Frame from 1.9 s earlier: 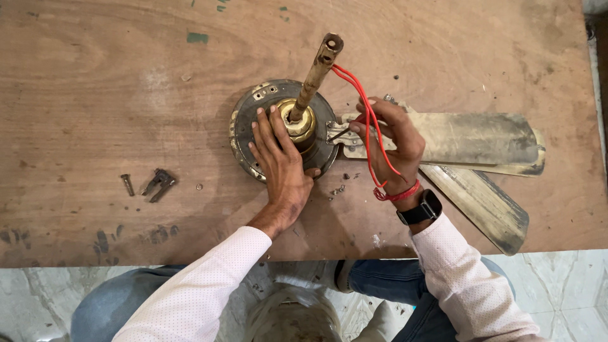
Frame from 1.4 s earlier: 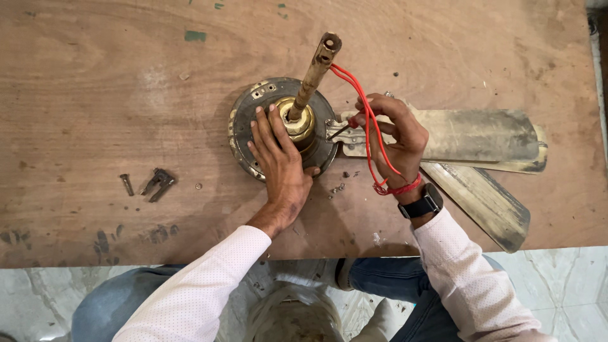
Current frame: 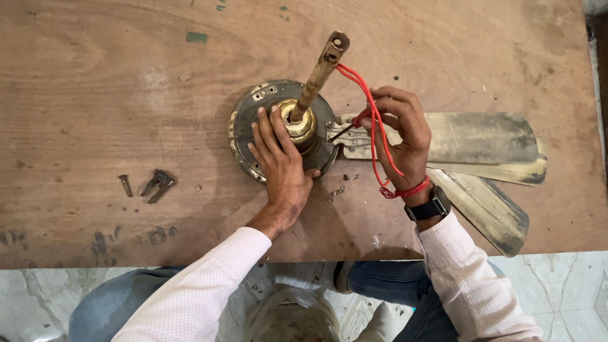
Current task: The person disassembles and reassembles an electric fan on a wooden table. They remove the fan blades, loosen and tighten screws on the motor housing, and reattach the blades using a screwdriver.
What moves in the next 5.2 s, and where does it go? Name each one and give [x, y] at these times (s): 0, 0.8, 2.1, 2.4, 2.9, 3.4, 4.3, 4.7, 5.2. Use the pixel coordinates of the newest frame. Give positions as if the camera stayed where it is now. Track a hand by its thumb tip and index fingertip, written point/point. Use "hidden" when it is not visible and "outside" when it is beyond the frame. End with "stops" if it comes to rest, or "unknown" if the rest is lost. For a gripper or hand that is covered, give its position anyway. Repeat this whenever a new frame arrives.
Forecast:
right hand: [366, 117]/[372, 102] [364, 118]/[368, 98] [372, 120]/[377, 99] [369, 124]/[373, 104] [367, 120]/[372, 102] [362, 121]/[369, 106] [363, 120]/[372, 97] [366, 118]/[374, 97] [386, 113]/[398, 92]

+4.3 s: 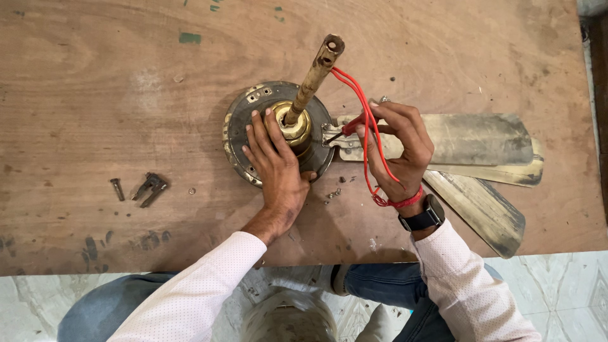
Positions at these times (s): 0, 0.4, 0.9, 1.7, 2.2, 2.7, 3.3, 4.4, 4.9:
red-handled screwdriver: [352, 126] [354, 125] [366, 127] [367, 204] [370, 204] [377, 203] [371, 204] [360, 211] [394, 160]
ceiling fan motor with downrod and blade: [284, 131] [285, 131] [285, 133] [286, 139] [288, 140] [310, 145] [302, 143] [309, 147] [306, 143]
left hand: [315, 175]/[268, 110] [315, 174]/[269, 110] [320, 166]/[270, 111] [308, 111]/[297, 108] [301, 104]/[291, 106] [333, 121]/[322, 120] [325, 118]/[324, 107] [335, 122]/[319, 103] [317, 163]/[306, 102]
right hand: [363, 125]/[372, 103] [365, 123]/[374, 103] [386, 118]/[398, 97] [376, 162]/[371, 173] [383, 164]/[382, 167] [400, 164]/[402, 168] [386, 168]/[381, 171] [367, 172]/[368, 183] [407, 146]/[432, 119]

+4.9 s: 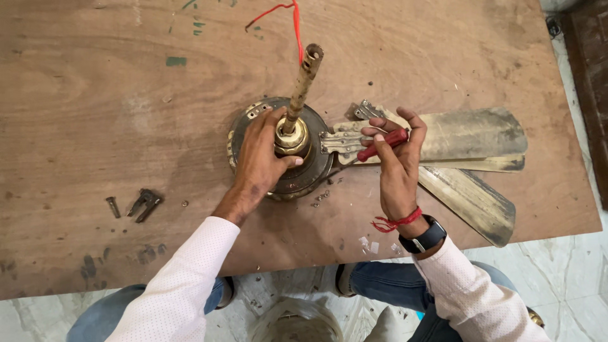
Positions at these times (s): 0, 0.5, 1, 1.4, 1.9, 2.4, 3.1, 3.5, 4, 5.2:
red-handled screwdriver: [369, 152] [338, 154] [322, 145] [314, 142] [317, 145] [318, 144] [325, 144] [325, 144] [364, 158] [366, 121]
left hand: [300, 163]/[283, 107] [285, 177]/[267, 110] [289, 177]/[265, 114] [289, 176]/[265, 112] [287, 176]/[265, 113] [289, 177]/[266, 113] [289, 177]/[266, 115] [290, 176]/[266, 112] [299, 176]/[259, 109] [298, 171]/[267, 109]
right hand: [379, 138]/[399, 110] [308, 166]/[316, 114] [288, 163]/[298, 107] [277, 160]/[300, 106] [280, 157]/[305, 114] [282, 159]/[305, 116] [290, 159]/[301, 113] [289, 161]/[306, 121] [351, 131]/[348, 109] [368, 112]/[392, 94]

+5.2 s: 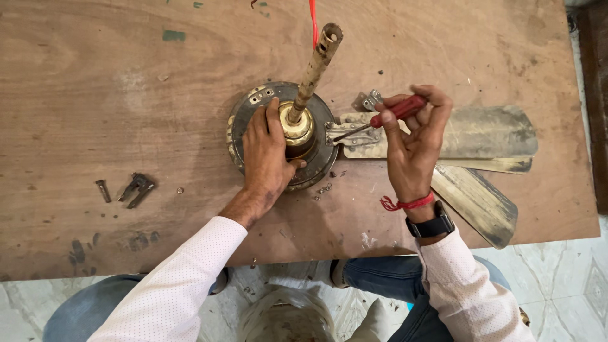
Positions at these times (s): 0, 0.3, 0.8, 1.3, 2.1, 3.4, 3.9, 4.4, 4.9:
red-handled screwdriver: [382, 119] [377, 118] [370, 120] [370, 120] [368, 119] [358, 120] stops
right hand: [385, 110]/[413, 92] [371, 115]/[397, 89] [364, 118]/[388, 92] [364, 117]/[385, 92] [360, 121]/[377, 97] [359, 118]/[373, 99] [367, 115]/[378, 97] [372, 113]/[385, 93] [371, 114]/[381, 93]

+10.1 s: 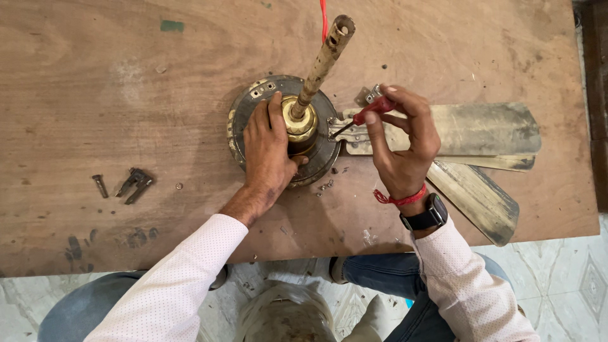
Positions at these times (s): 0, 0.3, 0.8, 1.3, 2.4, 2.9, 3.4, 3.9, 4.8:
red-handled screwdriver: [363, 116] [372, 114] [349, 142] [351, 141] [365, 180] [350, 171] [385, 128] [377, 100] [366, 102]
right hand: [373, 112]/[388, 90] [388, 110]/[411, 85] [336, 145]/[337, 131] [338, 141]/[339, 132] [342, 186]/[342, 175] [335, 183]/[344, 177] [396, 100]/[393, 59] [389, 90]/[413, 70] [373, 98]/[386, 77]

